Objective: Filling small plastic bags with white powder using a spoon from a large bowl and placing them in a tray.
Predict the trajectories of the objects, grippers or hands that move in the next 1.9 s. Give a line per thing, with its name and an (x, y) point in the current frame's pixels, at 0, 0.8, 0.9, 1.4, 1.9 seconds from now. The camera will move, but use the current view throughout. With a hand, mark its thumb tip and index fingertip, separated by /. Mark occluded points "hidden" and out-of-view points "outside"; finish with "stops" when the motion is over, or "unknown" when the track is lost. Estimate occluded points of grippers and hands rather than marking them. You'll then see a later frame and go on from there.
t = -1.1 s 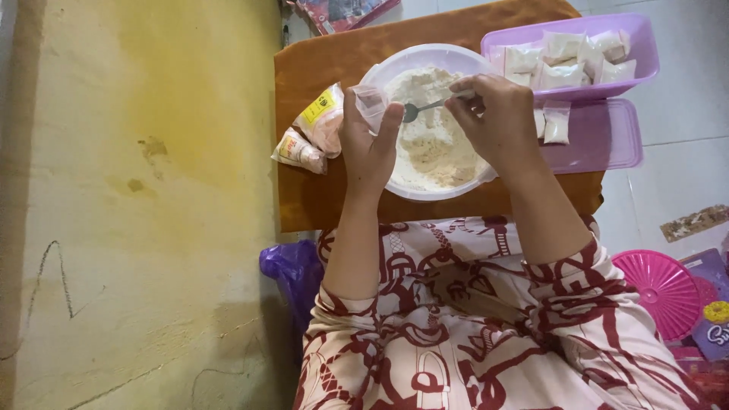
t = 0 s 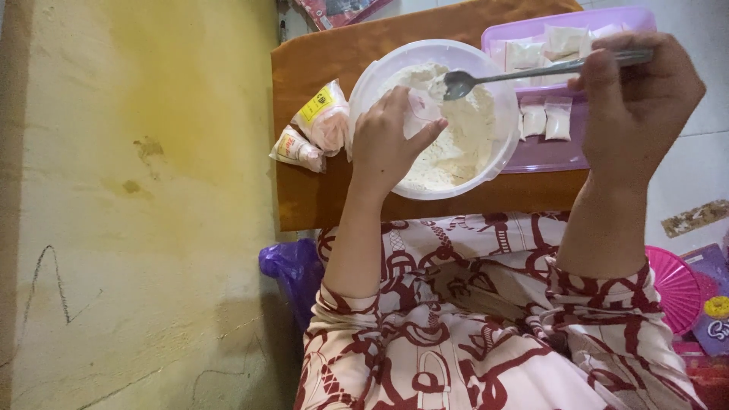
long metal spoon: (547, 71) (549, 76) (563, 68) (508, 86) (409, 155)
right hand: (588, 53)/(603, 50) (618, 78)/(632, 85) (628, 77)/(642, 74) (568, 81)/(591, 76) (480, 137)/(475, 145)

